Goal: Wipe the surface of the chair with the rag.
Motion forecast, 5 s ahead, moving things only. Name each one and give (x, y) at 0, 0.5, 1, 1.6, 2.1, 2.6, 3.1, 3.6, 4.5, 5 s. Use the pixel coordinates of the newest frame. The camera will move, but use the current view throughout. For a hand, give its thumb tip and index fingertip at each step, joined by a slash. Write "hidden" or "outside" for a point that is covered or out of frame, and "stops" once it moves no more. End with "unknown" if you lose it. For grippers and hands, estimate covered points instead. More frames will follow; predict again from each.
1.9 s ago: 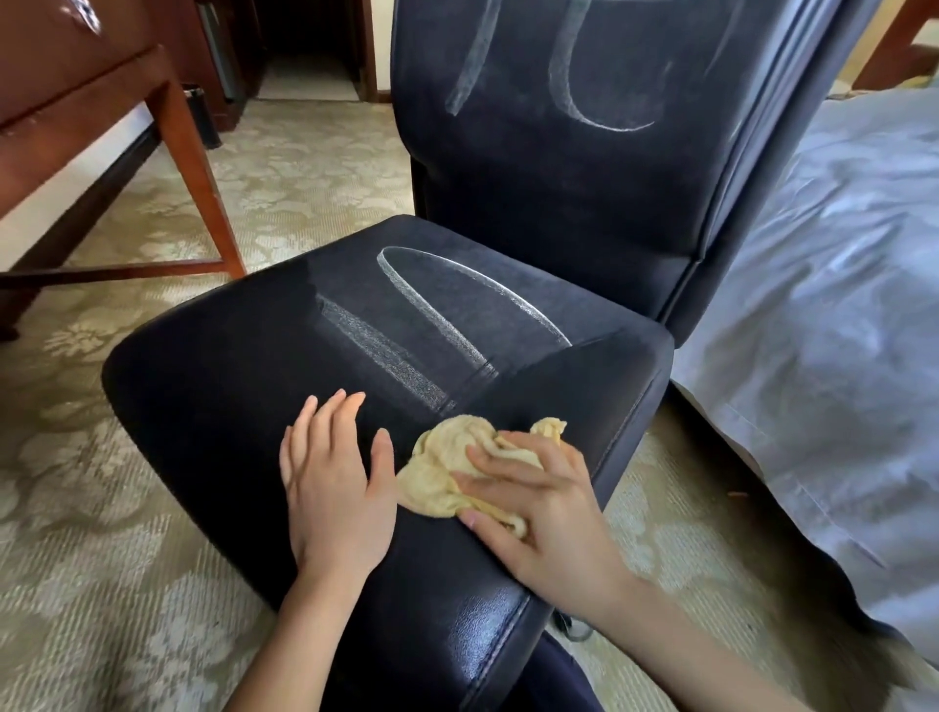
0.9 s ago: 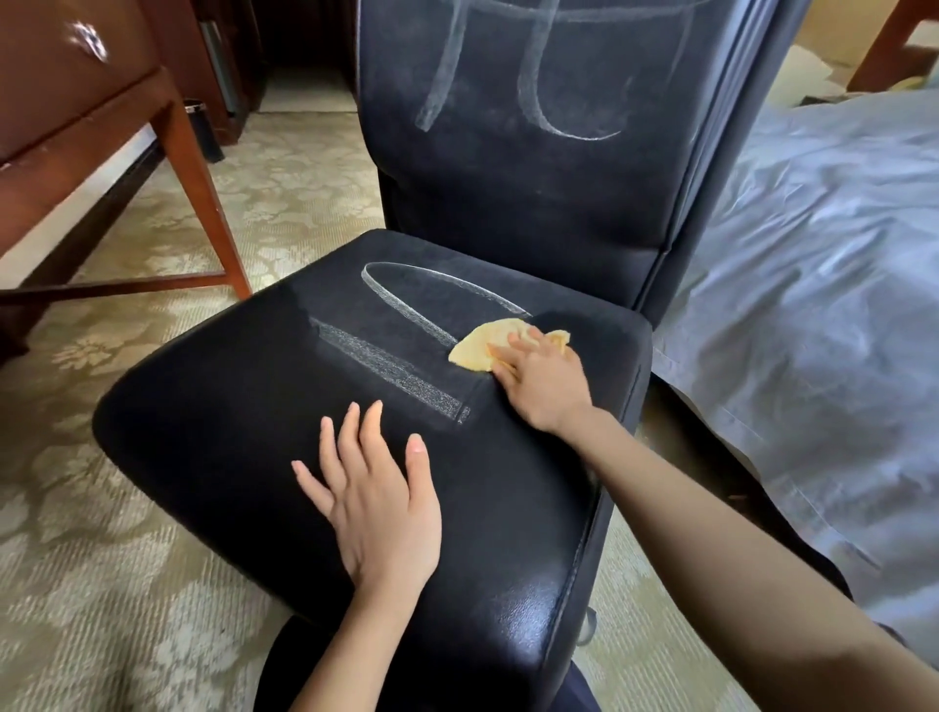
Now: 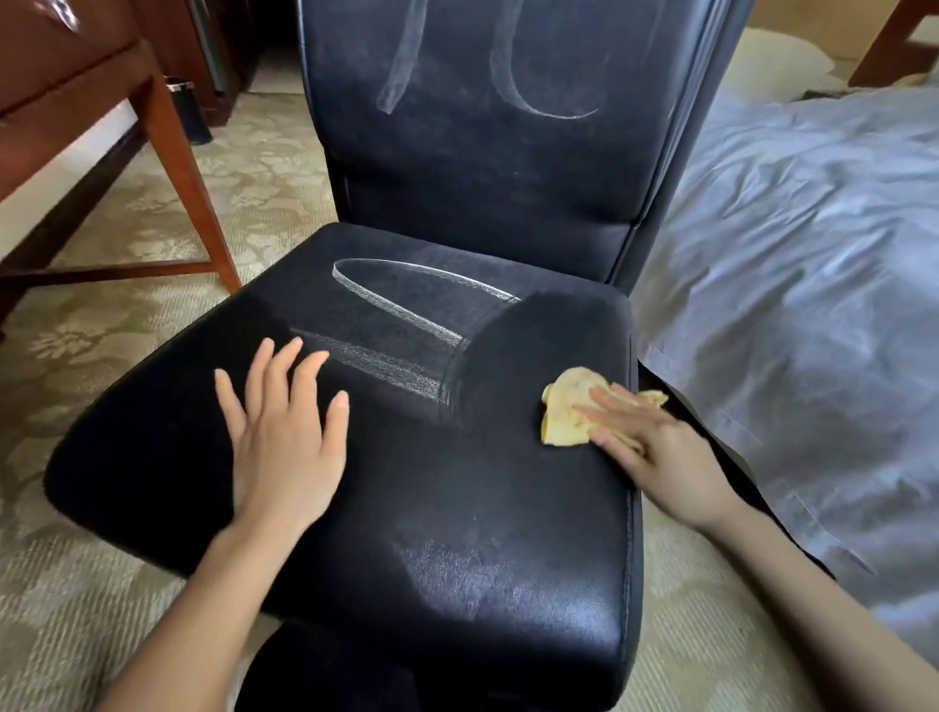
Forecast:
yellow rag: (584, 407) (525, 317) (437, 400) (549, 360) (444, 302) (376, 426) (517, 374) (444, 303) (413, 477) (404, 372)
black leather swivel chair: (433, 323) (416, 321) (419, 315) (408, 316) (398, 310) (407, 306) (388, 309) (349, 311) (341, 330) (337, 328)
left hand: (332, 395)/(311, 357) (359, 402)/(330, 368) (380, 412)/(343, 380) (402, 422)/(367, 391) (349, 420)/(344, 371) (282, 395)/(255, 351) (290, 410)/(259, 364) (400, 451)/(345, 386) (256, 409)/(218, 366) (271, 433)/(219, 387)
right hand: (587, 434)/(570, 404) (518, 332)/(512, 323) (435, 426)/(418, 405) (550, 379)/(538, 359) (442, 311)/(437, 302) (390, 447)/(364, 434) (526, 398)/(511, 378) (440, 318)/(433, 308) (438, 506)/(403, 489) (415, 385)/(392, 377)

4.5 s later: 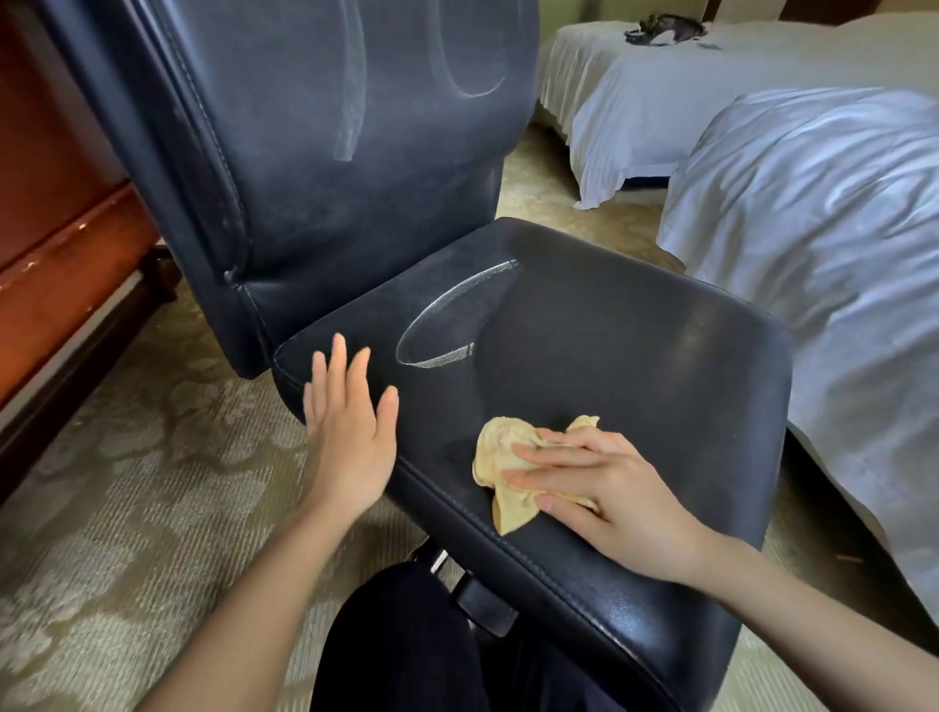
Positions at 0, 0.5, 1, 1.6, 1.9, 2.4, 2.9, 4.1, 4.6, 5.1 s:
yellow rag: (516, 467) (512, 367) (490, 307) (505, 462) (551, 412) (556, 321) (562, 353) (525, 278) (465, 372) (497, 521)
left hand: (383, 382)/(355, 340) (394, 405)/(352, 358) (390, 401)/(354, 356) (391, 403)/(356, 360) stops
right hand: (537, 498)/(506, 476) (521, 381)/(500, 369) (488, 316)/(474, 305) (524, 472)/(497, 466) (542, 368)/(551, 402) (572, 276)/(572, 296) (565, 257)/(571, 273) (524, 288)/(527, 294) (466, 401)/(444, 387) (516, 563)/(487, 553)

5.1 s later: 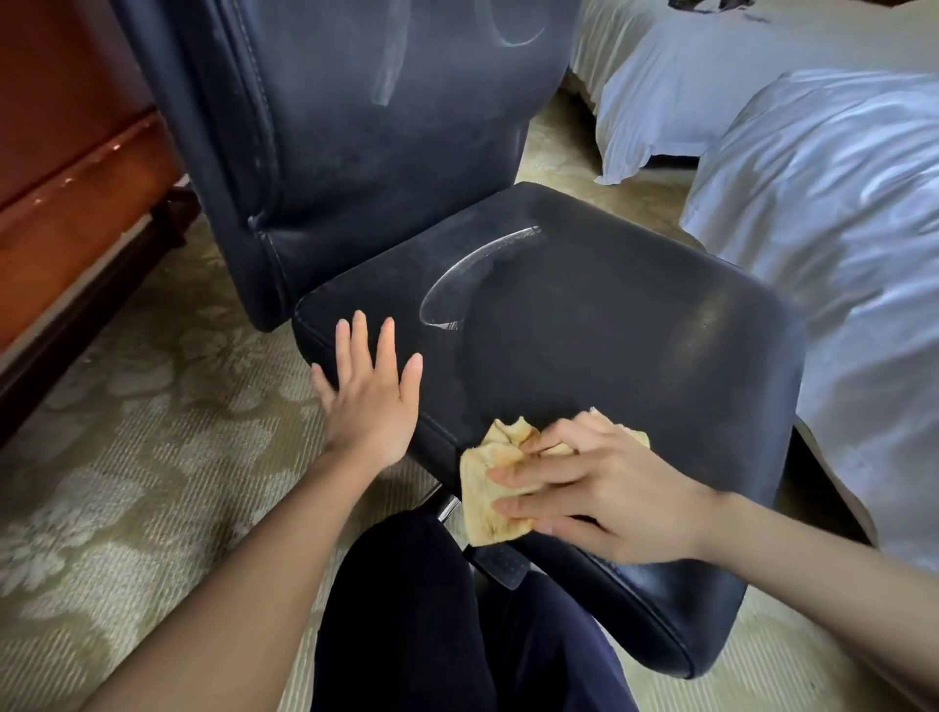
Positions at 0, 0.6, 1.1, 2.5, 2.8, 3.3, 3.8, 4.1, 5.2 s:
yellow rag: (514, 477) (405, 333) (380, 325) (327, 307) (406, 360) (536, 285) (470, 265) (461, 313) (401, 249)
black leather swivel chair: (481, 282) (486, 280) (475, 270) (460, 271) (470, 262) (480, 261) (474, 254) (476, 254) (455, 247)
left hand: (410, 356)/(383, 317) (370, 344)/(377, 311) (376, 438)/(319, 313) (300, 381)/(270, 300) (386, 345)/(338, 265) (423, 352)/(336, 299) stops
right hand: (530, 517)/(501, 507) (419, 354)/(398, 350) (392, 350)/(364, 343) (331, 330)/(302, 317) (428, 387)/(390, 375) (547, 294)/(528, 284) (457, 278)/(442, 268) (462, 339)/(433, 325) (391, 252)/(375, 246)

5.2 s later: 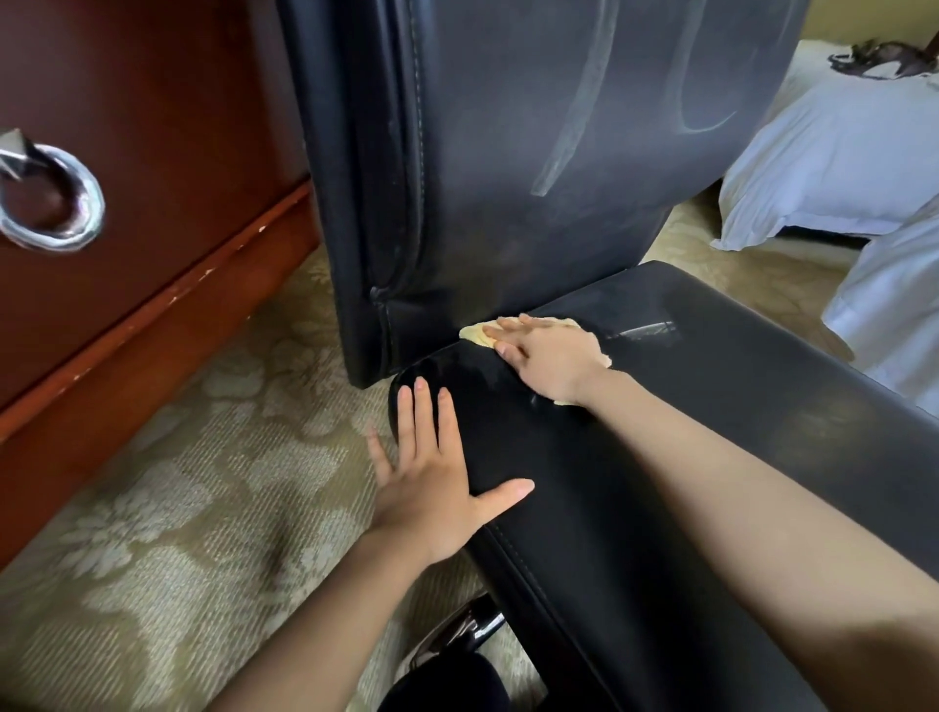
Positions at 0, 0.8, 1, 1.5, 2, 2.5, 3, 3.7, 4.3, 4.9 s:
yellow rag: (514, 333) (541, 433) (540, 364) (457, 358) (470, 361) (576, 447) (650, 560) (692, 562) (727, 492) (657, 496)
black leather swivel chair: (590, 364) (598, 365) (599, 369) (587, 363) (590, 358) (594, 372) (596, 394) stops
left hand: (529, 481)/(439, 385) (531, 482)/(438, 387) (535, 487)/(442, 391) (528, 484)/(438, 390) (526, 482)/(437, 389) (526, 474)/(434, 384) (541, 480)/(485, 386) (695, 657)/(679, 550) (800, 320)/(803, 333) (634, 330)/(656, 343)
right hand: (504, 337)/(485, 323) (568, 461)/(541, 429) (554, 375)/(535, 348) (455, 352)/(436, 343) (481, 367)/(454, 350) (593, 472)/(556, 445) (725, 540)/(699, 513) (707, 532)/(736, 553) (744, 470)/(745, 489) (708, 573)/(661, 528)

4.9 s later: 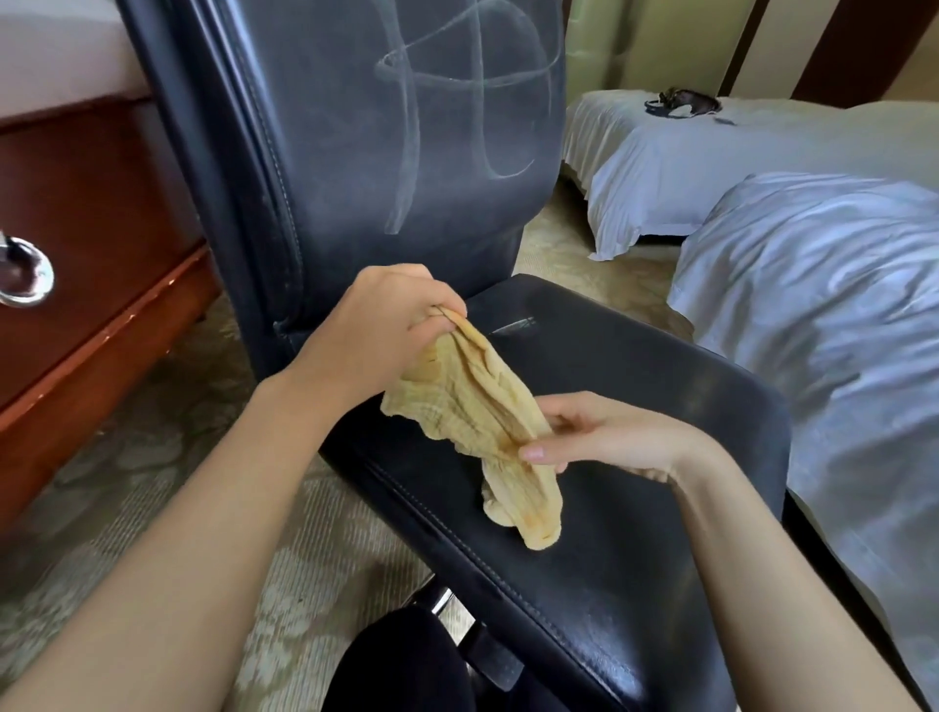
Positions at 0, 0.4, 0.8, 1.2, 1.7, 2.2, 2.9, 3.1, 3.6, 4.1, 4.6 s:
yellow rag: (481, 415) (528, 354) (502, 437) (507, 410) (540, 410) (627, 384) (573, 364) (571, 356) (547, 313) (497, 354) (531, 321)
black leather swivel chair: (472, 374) (472, 374) (472, 374) (472, 374) (472, 374) (472, 374) (477, 352) (471, 344) (464, 324) (459, 329) (456, 329)
left hand: (446, 310)/(463, 317) (433, 323)/(457, 325) (423, 468)/(456, 464) (464, 360)/(490, 325) (534, 429)/(516, 406) (598, 352)/(617, 353) (483, 368)/(464, 331) (467, 358)/(447, 322) (466, 347)/(442, 314) (457, 352)/(430, 320) (454, 354)/(431, 320)
right hand: (514, 453)/(497, 442) (617, 343)/(607, 334) (591, 476)/(574, 477) (534, 430)/(538, 396) (627, 401)/(619, 409) (634, 364)/(644, 340) (550, 346)/(570, 307) (556, 362)/(553, 337) (541, 299)/(547, 288) (508, 368)/(497, 362) (539, 328)/(531, 320)

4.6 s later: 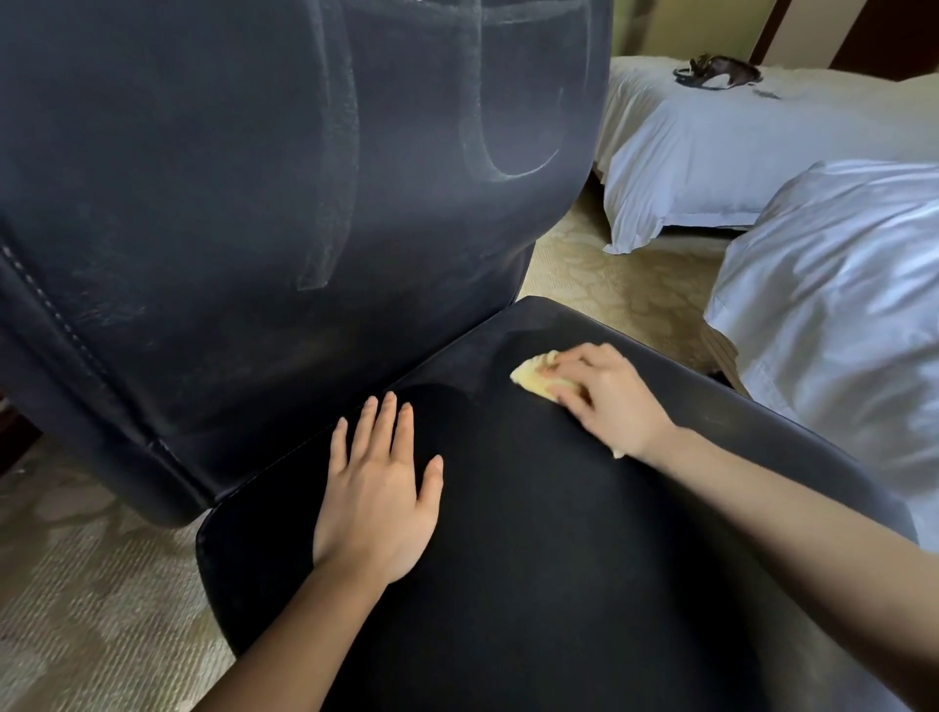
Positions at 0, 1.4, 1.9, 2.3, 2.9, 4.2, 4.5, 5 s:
yellow rag: (546, 377) (473, 432) (564, 311) (474, 323) (384, 387) outside outside outside
black leather swivel chair: (437, 411) (432, 409) (444, 399) (441, 395) (449, 426) (447, 581) (446, 578) (415, 576)
left hand: (434, 448)/(403, 388) (417, 443)/(387, 381) (433, 448)/(408, 387) (424, 443)/(402, 378) (329, 483)/(333, 433) outside/(176, 668) outside/(205, 661) outside/(173, 652)
right hand: (558, 389)/(546, 374) (504, 451)/(472, 437) (584, 310)/(562, 301) (484, 328)/(463, 315) (398, 393)/(370, 376) outside outside outside

